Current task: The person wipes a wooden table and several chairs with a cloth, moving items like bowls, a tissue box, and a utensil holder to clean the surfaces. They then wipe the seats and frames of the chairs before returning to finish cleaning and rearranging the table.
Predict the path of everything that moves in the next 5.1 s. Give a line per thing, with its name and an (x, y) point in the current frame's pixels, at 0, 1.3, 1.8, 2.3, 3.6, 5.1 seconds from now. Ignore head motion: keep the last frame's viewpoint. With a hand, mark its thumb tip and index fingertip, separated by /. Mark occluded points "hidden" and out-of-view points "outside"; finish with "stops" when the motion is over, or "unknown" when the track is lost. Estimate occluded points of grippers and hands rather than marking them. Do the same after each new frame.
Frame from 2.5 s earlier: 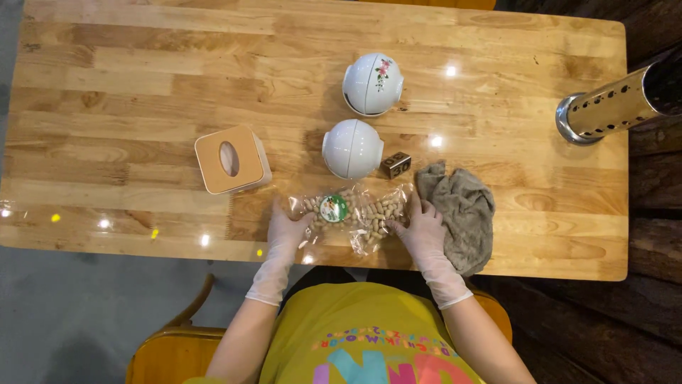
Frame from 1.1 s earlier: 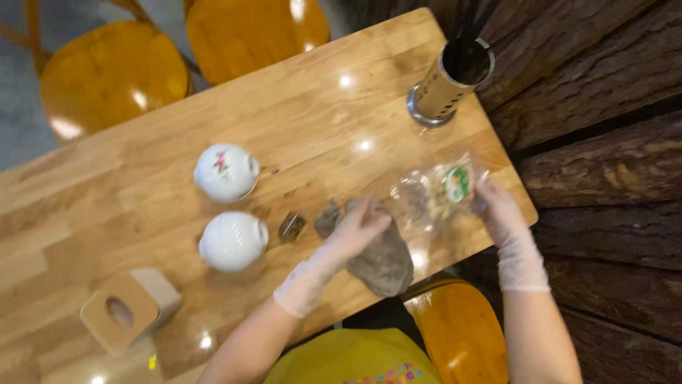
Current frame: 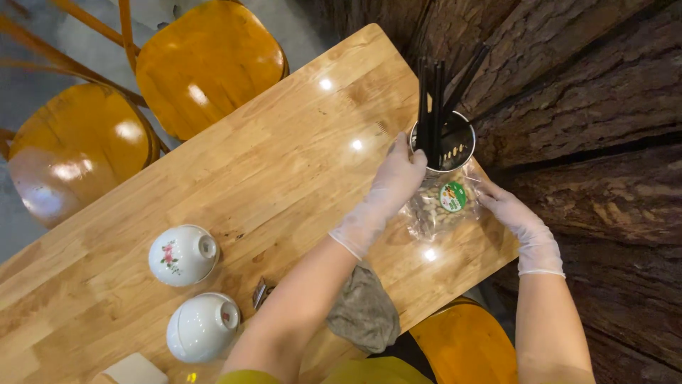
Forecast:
clear bag of peanuts: (442, 205) (423, 207) stops
perforated metal chopstick holder: (441, 144) (420, 150) stops
tissue box with wooden lid: (133, 373) (100, 381) (109, 360) (340, 129) (390, 88) (390, 88)
white bowl pair with flower print: (183, 255) (183, 255) (183, 255) (183, 255) (193, 222) (333, 141)
plain white bowl pair: (202, 327) (202, 327) (202, 327) (202, 327) (202, 327) (205, 303)
left hand: (421, 150)/(398, 130) outside outside/(90, 369) (313, 149)/(323, 146) (155, 210)/(186, 206) (175, 315)/(184, 291)
right hand: (477, 195)/(473, 177) outside (155, 366)/(158, 323) (368, 218)/(363, 200) (221, 212)/(225, 200) (234, 293)/(246, 265)

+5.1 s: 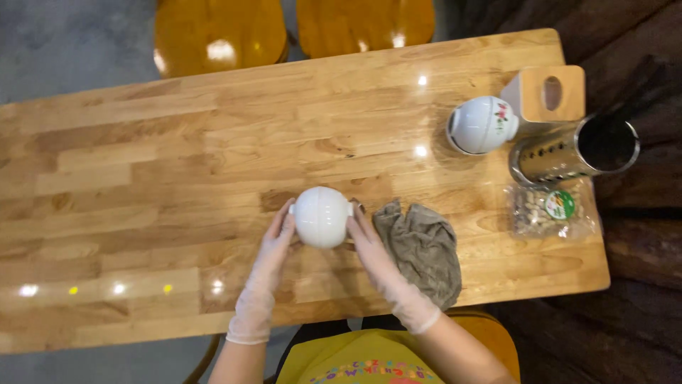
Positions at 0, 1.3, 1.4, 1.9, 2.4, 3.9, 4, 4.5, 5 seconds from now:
plain white bowl pair: (322, 217) (470, 178) stops
small dark table number sign: (359, 208) hidden hidden (326, 246) (290, 238) (227, 280) (231, 293) (291, 295) (293, 292)
grey cleaning cloth: (424, 251) (397, 242) (386, 233) (383, 93) (327, 154) (213, 259) (255, 276) (423, 215) (271, 243)
left hand: (290, 216)/(292, 202) (359, 242)/(354, 215) (348, 246)/(340, 220) (328, 253)/(320, 231) (295, 238)/(281, 220) (236, 281)/(214, 266) (240, 288)/(220, 272) (298, 297)/(289, 272) (299, 291)/(288, 268)
right hand: (349, 218)/(354, 202) (381, 274)/(380, 243) (375, 258)/(372, 229) (369, 104)/(379, 75) (323, 171)/(313, 149) (242, 283)/(213, 289) (279, 309)/(252, 310) (419, 225)/(425, 199) (277, 260)/(264, 246)

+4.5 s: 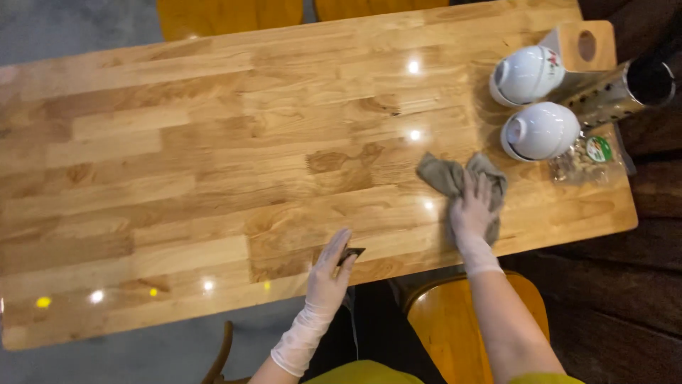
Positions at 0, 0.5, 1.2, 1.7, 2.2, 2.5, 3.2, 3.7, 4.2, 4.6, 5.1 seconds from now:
small dark table number sign: (351, 254) (399, 231) (484, 151) (446, 97) (364, 208) (364, 208) (364, 208) (364, 208) (364, 208) (364, 208) hidden
grey cleaning cloth: (467, 187) (318, 205) (325, 208) (325, 208) (310, 200) (302, 217) (158, 246) (48, 309) (106, 328) outside outside
left hand: (352, 258)/(345, 232) (357, 251)/(346, 225) (426, 215)/(411, 168) (338, 255)/(310, 228) (285, 280)/(262, 267) (241, 305)/(220, 295) (94, 338)/(82, 325) (75, 347)/(64, 333) outside/(21, 365) outside/(147, 358) outside
right hand: (458, 199)/(466, 172) (317, 226)/(304, 211) (457, 158)/(452, 153) (448, 107)/(474, 92) (317, 229)/(308, 197) (312, 237)/(304, 206) (191, 260)/(178, 233) (108, 304)/(78, 298) (135, 313)/(137, 289) outside/(175, 378) outside

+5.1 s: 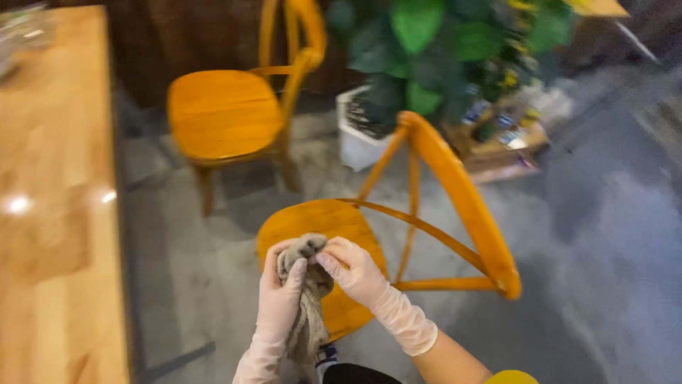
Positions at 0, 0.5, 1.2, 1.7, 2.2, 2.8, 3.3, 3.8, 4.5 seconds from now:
grey cleaning cloth: (305, 288) (438, 235) (390, 230) (389, 240) (388, 230) (316, 302) (312, 289) (269, 272) (364, 303)
orange wooden cross-back chair: (325, 256) (325, 256) (325, 256) (325, 256) (325, 256) (348, 263) (339, 243) (300, 231) (315, 267)
left hand: (302, 261)/(302, 247) (417, 226)/(413, 207) (372, 214)/(374, 201) (376, 226)/(374, 215) (372, 215)/(372, 210) (300, 294)/(307, 298) (295, 281)/(306, 281) (252, 266)/(263, 267) (339, 294)/(349, 285)
right hand: (321, 261)/(324, 258) (434, 229)/(433, 222) (443, 221)/(441, 199) outside unknown

